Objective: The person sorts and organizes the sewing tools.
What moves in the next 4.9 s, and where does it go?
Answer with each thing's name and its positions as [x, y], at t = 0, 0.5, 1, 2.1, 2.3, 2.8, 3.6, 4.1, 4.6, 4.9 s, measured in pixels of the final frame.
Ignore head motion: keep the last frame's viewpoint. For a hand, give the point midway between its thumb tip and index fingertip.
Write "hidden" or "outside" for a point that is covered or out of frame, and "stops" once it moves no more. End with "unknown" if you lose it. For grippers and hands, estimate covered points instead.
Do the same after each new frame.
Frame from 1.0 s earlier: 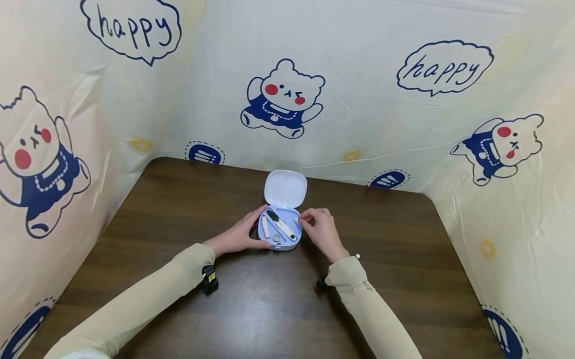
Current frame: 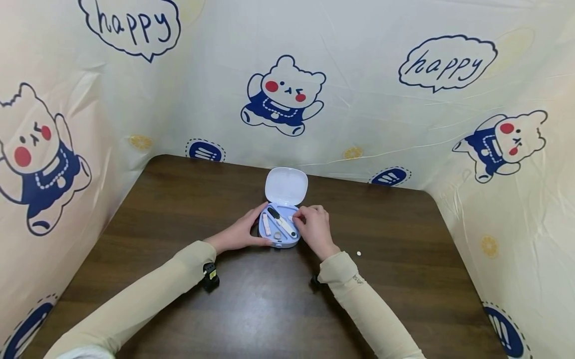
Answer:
right hand: [285, 219] [285, 218] [285, 218] [297, 221] [306, 223] [323, 228] [347, 239] [350, 252] stops

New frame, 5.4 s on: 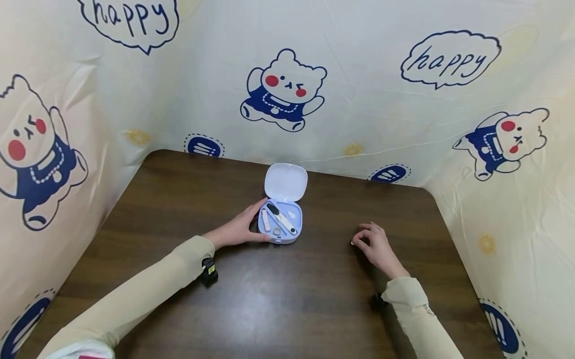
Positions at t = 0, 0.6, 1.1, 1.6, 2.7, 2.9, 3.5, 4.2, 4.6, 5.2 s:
small white button: [352, 243] [340, 235] [326, 229] [310, 224] [297, 220] stops
right hand: [346, 243] [334, 234] [319, 228] [303, 223] [288, 220] [288, 220] [296, 203] [301, 176] [298, 171] [296, 175]

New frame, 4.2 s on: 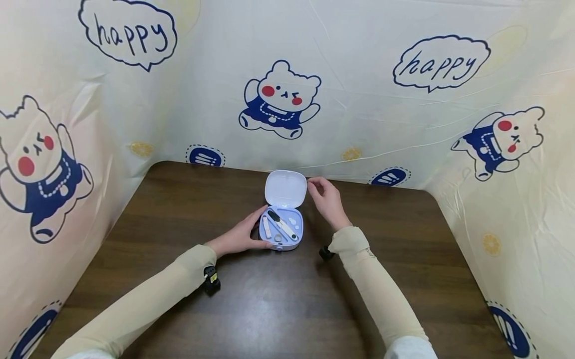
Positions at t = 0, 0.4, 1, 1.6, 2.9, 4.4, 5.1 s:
pale blue sewing kit lid: [286, 188] [285, 189] [285, 191] [286, 195] [282, 215] [280, 223] [281, 223]
right hand: [300, 182] [298, 177] [295, 181] [294, 189] [289, 228] [277, 227] [276, 226]

